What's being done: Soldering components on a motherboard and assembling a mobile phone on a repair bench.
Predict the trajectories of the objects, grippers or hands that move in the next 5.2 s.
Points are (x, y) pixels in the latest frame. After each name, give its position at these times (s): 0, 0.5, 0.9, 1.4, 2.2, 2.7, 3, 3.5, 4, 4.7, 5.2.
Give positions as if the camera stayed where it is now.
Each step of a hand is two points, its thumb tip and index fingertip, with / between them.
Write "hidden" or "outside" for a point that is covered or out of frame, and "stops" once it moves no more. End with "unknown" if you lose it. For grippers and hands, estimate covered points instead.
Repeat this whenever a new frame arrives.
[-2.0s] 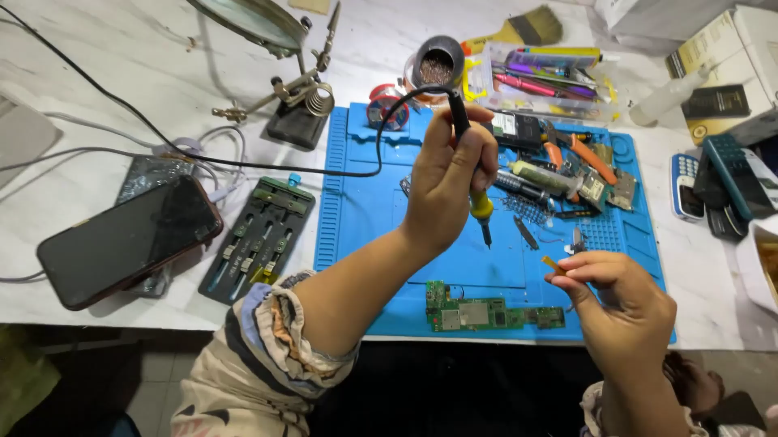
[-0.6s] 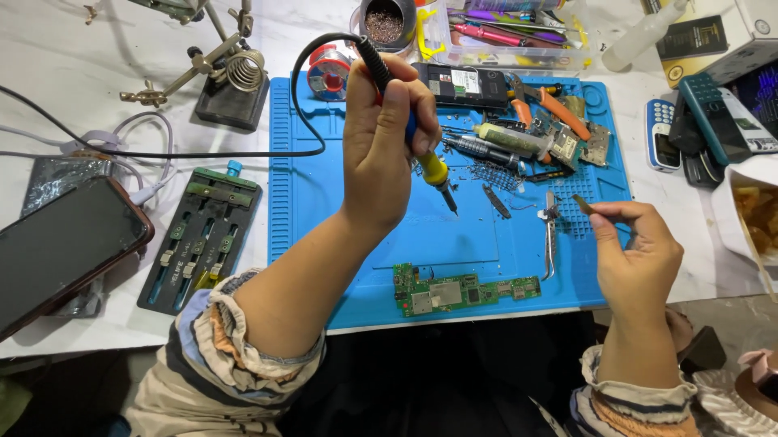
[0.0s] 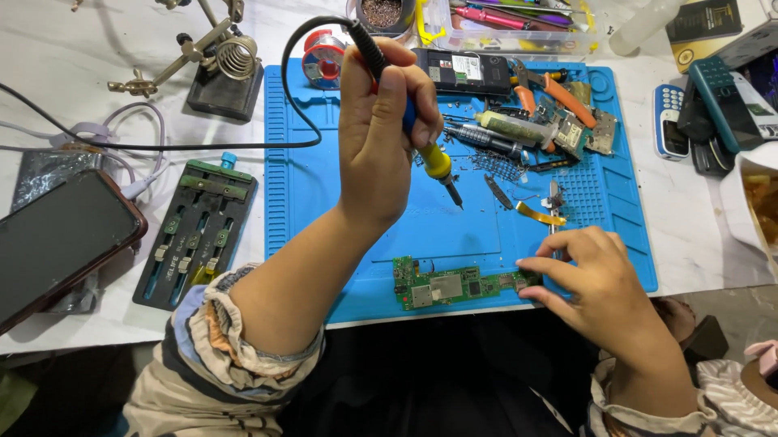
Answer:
blue and yellow soldering iron: (412, 121) (387, 104) (388, 102) (386, 103) (358, 118) (379, 116) (372, 109) (383, 112) (386, 109) (388, 107) (382, 109)
green phone motherboard: (463, 286) (467, 306) (483, 258) (481, 227) (439, 222) (451, 249) (454, 237) stops
left hand: (391, 74)/(412, 70) (363, 58)/(379, 49) (373, 58)/(388, 62) (402, 78)/(415, 70) (326, 58)/(352, 56) (345, 46)/(363, 55) (335, 45)/(351, 54) (355, 49)/(364, 58) (360, 50)/(369, 56) (363, 47)/(368, 59) (351, 49)/(359, 52)
right hand: (524, 295)/(522, 265) (539, 277)/(544, 289) (579, 253)/(566, 274) (540, 252)/(564, 228) (497, 260)/(503, 243) (493, 304)/(505, 294) (459, 305)/(494, 297) (449, 299)/(463, 299) (451, 295)/(468, 297) stops

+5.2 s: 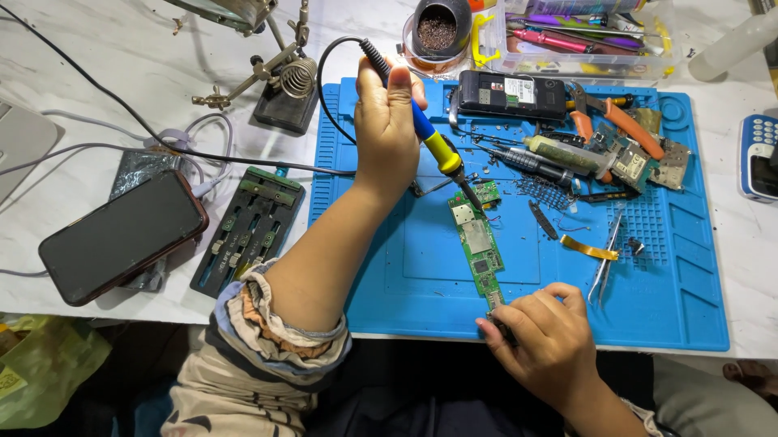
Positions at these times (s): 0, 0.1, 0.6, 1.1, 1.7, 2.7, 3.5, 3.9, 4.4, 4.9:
left hand: (397, 71)/(407, 73) (395, 69)/(405, 71) (395, 70)/(404, 77) (391, 68)/(399, 85) (398, 69)/(402, 81) (385, 69)/(398, 80) (390, 68)/(400, 81) (382, 67)/(398, 75) (390, 68)/(403, 81) (394, 67)/(403, 77)

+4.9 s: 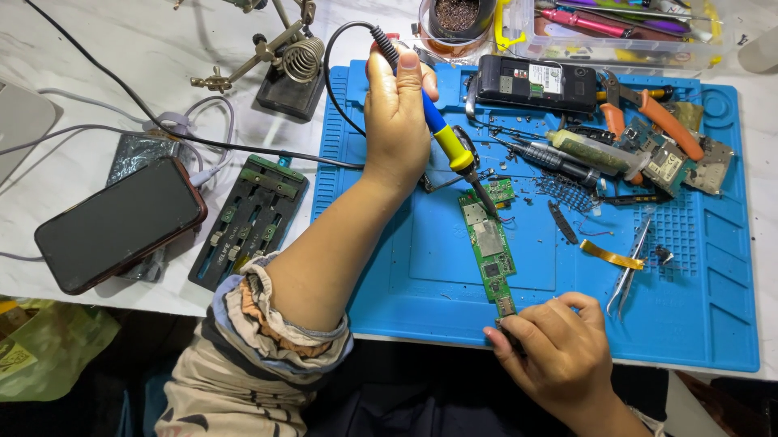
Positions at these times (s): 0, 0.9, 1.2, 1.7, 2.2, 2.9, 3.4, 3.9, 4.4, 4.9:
blue and yellow soldering iron: (434, 121) (437, 125) (440, 124) (429, 117) (430, 118) (435, 118) (435, 119) (436, 119) (436, 119) (453, 127)
left hand: (406, 52)/(416, 63) (407, 55)/(416, 74) (410, 56)/(419, 79) (393, 47)/(412, 66) (397, 48)/(411, 71) (405, 47)/(418, 68) (402, 48)/(415, 70) (403, 51)/(416, 67) (405, 52)/(415, 64) (435, 70)/(444, 76)
right hand: (488, 327)/(506, 330) (490, 328)/(508, 330) (489, 328)/(507, 328) (524, 262)/(529, 259) (508, 229)/(511, 218) (512, 226)/(514, 224) (511, 221)/(515, 222) (514, 221)/(515, 222) (514, 220)/(516, 224) (513, 222)/(521, 228)

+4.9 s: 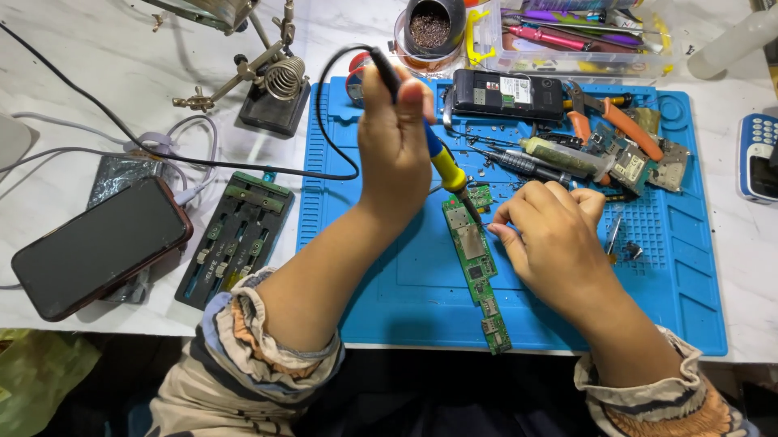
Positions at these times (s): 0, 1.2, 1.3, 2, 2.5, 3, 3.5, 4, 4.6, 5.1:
blue and yellow soldering iron: (430, 140) (407, 148) (400, 144) (408, 140) (411, 144) (411, 142) (413, 144) (410, 144) (404, 138) (405, 150)
left hand: (410, 88)/(419, 93) (380, 89)/(396, 87) (382, 88)/(398, 94) (389, 87)/(402, 88) (388, 87)/(404, 91) (390, 89)/(406, 93) (390, 89)/(403, 95) (383, 90)/(401, 99) (358, 102)/(379, 92) (371, 109)/(391, 97)
right hand: (493, 226)/(500, 231) (496, 232)/(496, 227) (494, 226)/(494, 217) (491, 224)/(492, 223) (493, 219)/(493, 218) (492, 222)/(491, 226) (503, 214)/(494, 201) (490, 224)/(504, 209) (519, 194)/(533, 175) (575, 188)/(568, 180)

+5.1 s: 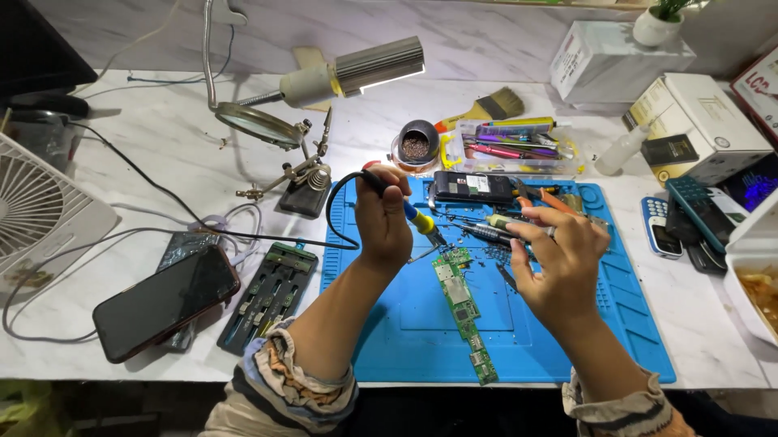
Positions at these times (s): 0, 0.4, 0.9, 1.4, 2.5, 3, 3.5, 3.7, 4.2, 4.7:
left hand: (389, 188)/(399, 183) (392, 192)/(399, 187) (385, 189)/(385, 183) (383, 189)/(384, 186) (376, 197)/(384, 190) (371, 193)/(382, 187) (383, 189)/(395, 189) (392, 192)/(402, 192) (391, 191)/(401, 192) (378, 183)/(389, 185)
right hand: (518, 237)/(511, 231) (548, 299)/(545, 286) (665, 316)/(694, 285) outside unknown

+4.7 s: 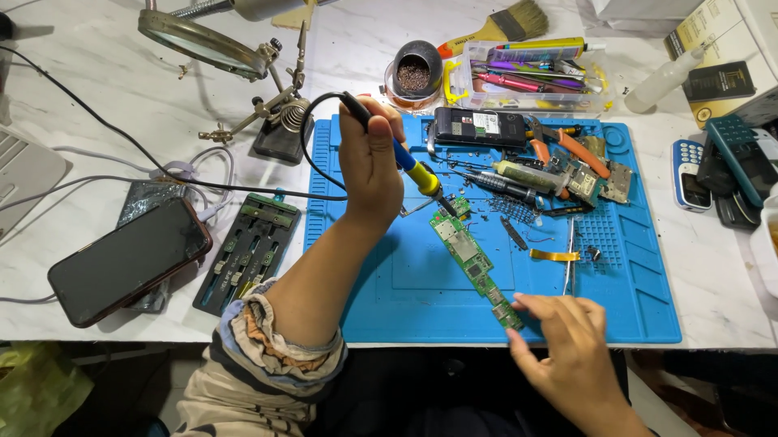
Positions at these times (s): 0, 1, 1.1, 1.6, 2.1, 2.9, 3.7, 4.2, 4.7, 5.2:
blue and yellow soldering iron: (402, 157) (397, 150) (392, 148) (373, 143) (369, 141) (372, 147) (384, 152) (383, 153) (384, 154) (376, 148)
green phone motherboard: (474, 263) (488, 254) (493, 258) (486, 267) (490, 266) (478, 282) stops
left hand: (378, 122)/(391, 125) (363, 114)/(378, 114) (356, 113)/(372, 112) (315, 99)/(340, 102) (307, 100)/(333, 103) (334, 112)/(349, 111) (340, 115)/(359, 109) (340, 116)/(360, 112) (351, 119)/(368, 119) (344, 116)/(355, 113)
right hand: (512, 335)/(520, 299) (516, 302)/(532, 280) (525, 303)/(541, 279) (544, 299)/(544, 295) (553, 283)/(565, 270) (598, 259)/(604, 247) (537, 258)/(540, 256) (549, 257)/(551, 257) (540, 258)/(554, 255) (554, 255)/(572, 260)

